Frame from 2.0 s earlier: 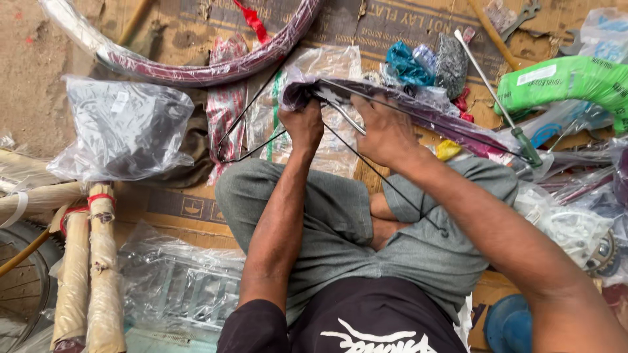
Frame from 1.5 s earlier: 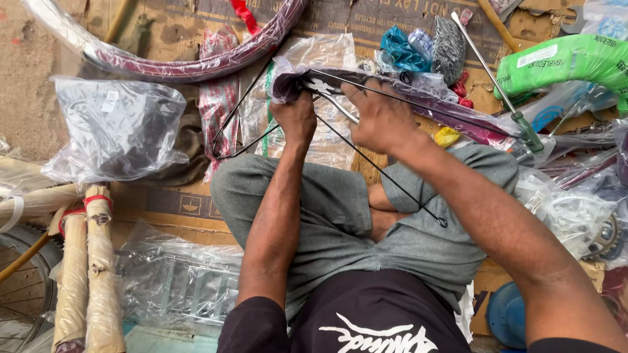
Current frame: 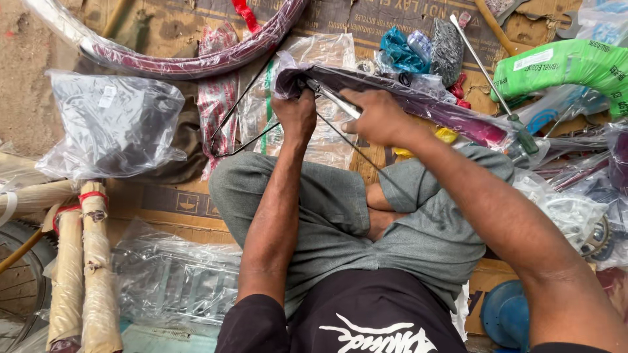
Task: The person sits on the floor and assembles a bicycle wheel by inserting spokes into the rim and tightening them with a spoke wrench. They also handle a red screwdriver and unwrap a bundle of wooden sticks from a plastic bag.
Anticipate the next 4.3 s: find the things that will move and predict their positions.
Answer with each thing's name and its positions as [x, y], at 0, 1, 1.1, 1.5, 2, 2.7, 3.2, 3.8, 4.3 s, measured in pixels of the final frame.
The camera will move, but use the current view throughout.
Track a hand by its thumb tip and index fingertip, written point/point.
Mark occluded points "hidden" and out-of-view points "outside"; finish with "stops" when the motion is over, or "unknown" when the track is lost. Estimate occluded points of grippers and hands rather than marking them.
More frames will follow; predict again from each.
plastic-wrapped purple mudguard with wire stays: [404, 95] [396, 98] [397, 103] [405, 125] [375, 69] [397, 52] [420, 24] [424, 5] outside
metal pliers: [336, 101] [342, 117] [349, 127] [361, 139] [379, 156] stops
long plastic packet with blue logos: [551, 110] [551, 110] [551, 110] [551, 110] [551, 110] [551, 110] [551, 110] [541, 112] [518, 115]
left hand: [304, 87]/[304, 78] [308, 88]/[306, 79] [309, 89]/[306, 79] [324, 101]/[318, 85] [336, 104]/[303, 77] [426, 115]/[406, 95] [457, 104]/[469, 88] [453, 104]/[471, 87] [447, 109]/[465, 93]
right hand: [352, 128]/[343, 95] [352, 141]/[351, 113] [352, 151]/[357, 122] [382, 129]/[355, 121] [425, 82]/[385, 95] [441, 59]/[418, 70] [505, 141]/[507, 139] [485, 139]/[484, 141] [493, 138]/[496, 134]

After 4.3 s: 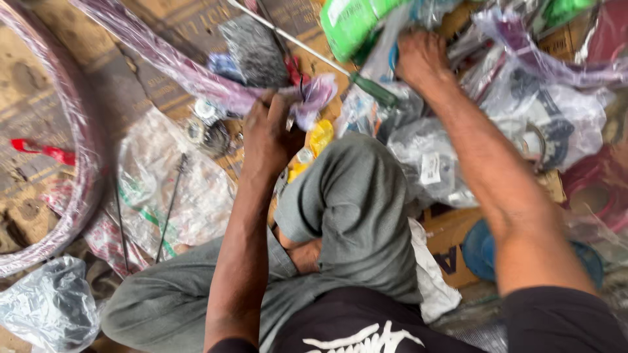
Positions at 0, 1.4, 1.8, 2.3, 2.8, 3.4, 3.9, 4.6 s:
plastic-wrapped purple mudguard with wire stays: [172, 61] [197, 77] [200, 78] [177, 72] [178, 66] [174, 80] [181, 103] [173, 112]
red screwdriver: hidden hidden [423, 62] hidden hidden [389, 92] [317, 183] [313, 186]
long plastic packet with blue logos: [383, 59] [381, 81] stops
left hand: [300, 119]/[296, 101] [330, 108]/[326, 94] [334, 105]/[334, 93] [308, 120]/[299, 114] [305, 126]/[289, 121] [306, 146]/[283, 134] [227, 139]/[213, 142] [223, 138]/[208, 139]
right hand: [410, 54]/[410, 48] [390, 95]/[399, 101] [394, 108]/[402, 103] [400, 64]/[402, 51] [400, 83]/[404, 71] [388, 90]/[388, 76] [347, 212]/[330, 180] [333, 220]/[332, 194]

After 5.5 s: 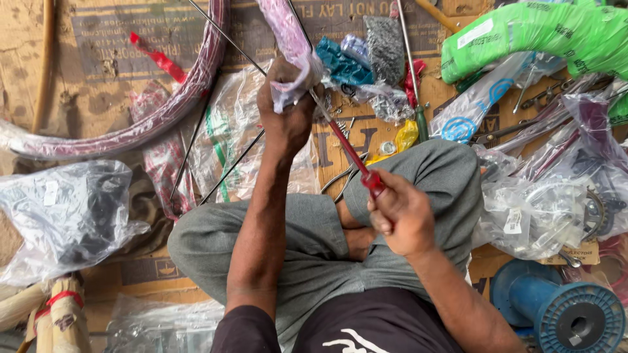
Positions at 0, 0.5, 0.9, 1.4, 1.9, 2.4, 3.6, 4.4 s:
plastic-wrapped purple mudguard with wire stays: [290, 37] [285, 33] [281, 35] [281, 37] [271, 41] [273, 43] [274, 51] [273, 46]
red screwdriver: [361, 167] [352, 167] [356, 165] [360, 166] [341, 170] [343, 163] [343, 171] [343, 168]
left hand: [320, 85]/[308, 80] [311, 84]/[299, 64] [309, 80]/[295, 69] [319, 80]/[306, 73] [303, 85]/[278, 60] [302, 81]/[285, 65] [295, 87]/[288, 75] [295, 89]/[285, 86]
right hand: [368, 197]/[382, 167] [365, 195]/[365, 167] [382, 180]/[368, 172] [371, 196]/[375, 177] [371, 193]/[355, 174] [357, 183]/[349, 173] [360, 190]/[345, 178] [374, 182]/[351, 170]

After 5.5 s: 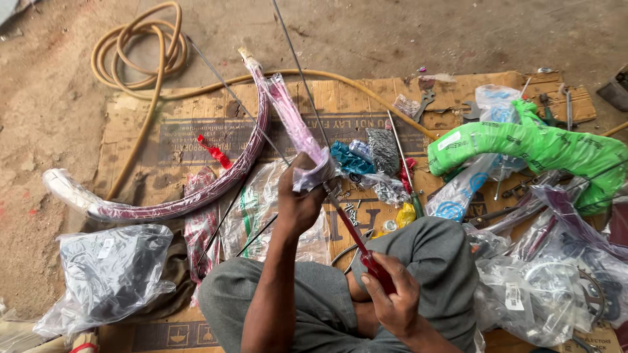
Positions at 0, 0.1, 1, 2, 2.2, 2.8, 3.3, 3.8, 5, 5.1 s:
plastic-wrapped purple mudguard with wire stays: [292, 123] [287, 124] [277, 140] [277, 145] [278, 146] [274, 146] [259, 150] [261, 153] [303, 179] [329, 209]
red screwdriver: [361, 245] [362, 246] [359, 258] [360, 267] [357, 272] [351, 267] [351, 258] [347, 260] [325, 244] [325, 244]
left hand: [334, 181]/[327, 165] [328, 181]/[324, 170] [322, 191]/[312, 193] [322, 195]/[312, 196] [323, 195]/[312, 197] [313, 194]/[300, 196] [309, 192]/[295, 192] [307, 195]/[297, 197] [377, 218]/[383, 209] [410, 230]/[413, 220]
right hand: [365, 275]/[374, 254] [371, 280]/[380, 258] [365, 287]/[372, 260] [368, 305]/[378, 281] [361, 307]/[372, 282] [382, 283]/[360, 271] [364, 293]/[371, 267] [355, 297]/[362, 269] [359, 247]/[361, 231] [373, 231]/[364, 220]

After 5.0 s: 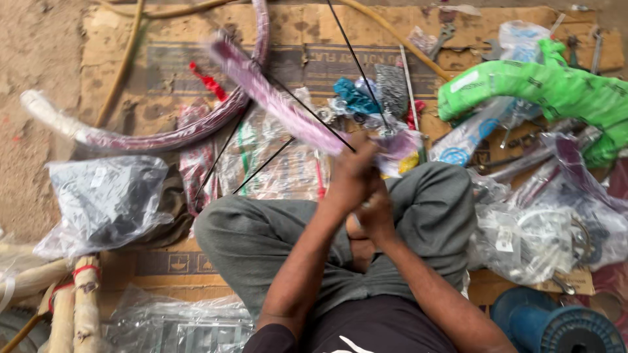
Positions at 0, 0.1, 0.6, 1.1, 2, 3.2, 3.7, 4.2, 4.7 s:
plastic-wrapped purple mudguard with wire stays: [299, 120] [325, 154] [323, 155] [257, 69] [355, 61] [373, 96] [402, 117] [397, 136] [390, 149]
long green-handled screwdriver: [411, 100] [411, 100] [411, 100] [411, 100] [422, 63] [516, 163] [560, 121] [568, 128] [531, 162]
left hand: [374, 164]/[380, 154] [407, 178]/[411, 167] [259, 149]/[248, 134] [298, 94]/[294, 71] [354, 101]/[350, 87] [380, 95]/[383, 114] [404, 120]/[407, 131] [411, 125]/[405, 141] [407, 146]/[394, 151]
right hand: [354, 196]/[357, 182] [369, 181]/[361, 170] [418, 140]/[401, 142] [333, 143]/[339, 134] [408, 86]/[411, 78] [411, 156]/[412, 143] [428, 151]/[440, 148] [434, 153]/[446, 153] [414, 175]/[418, 171]

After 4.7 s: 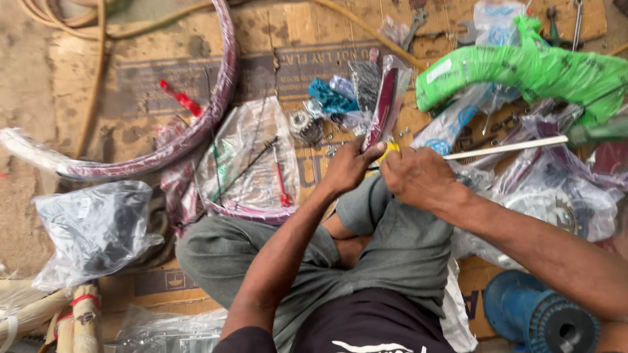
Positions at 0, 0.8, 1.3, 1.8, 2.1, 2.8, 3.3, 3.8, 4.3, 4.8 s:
plastic-wrapped purple mudguard with wire stays: [368, 147] [352, 141] [349, 148] [287, 156] [283, 155] [277, 140] [279, 143] [282, 145] [400, 171] [567, 157]
metal pliers: [340, 190] [340, 190] [333, 197] [326, 203] [322, 192] [329, 179] [320, 174] [318, 182] stops
long green-handled screwdriver: [505, 149] [503, 173] [455, 150] [424, 135] stops
left hand: [384, 142]/[373, 148] [367, 130]/[362, 141] [363, 150]/[350, 130] [305, 151]/[293, 142] [301, 148]/[297, 130] [304, 131]/[298, 122] [311, 139]/[303, 128] [308, 138]/[301, 126] [425, 182]/[431, 136] [395, 116]/[395, 108]
right hand: [394, 171]/[397, 167] [388, 173]/[390, 176] [385, 127]/[395, 125] [335, 194]/[334, 189] [339, 199]/[336, 188] [335, 197]/[327, 188] [340, 192]/[320, 179] [326, 197]/[316, 192] [312, 192]/[317, 163] [564, 150]/[557, 155]

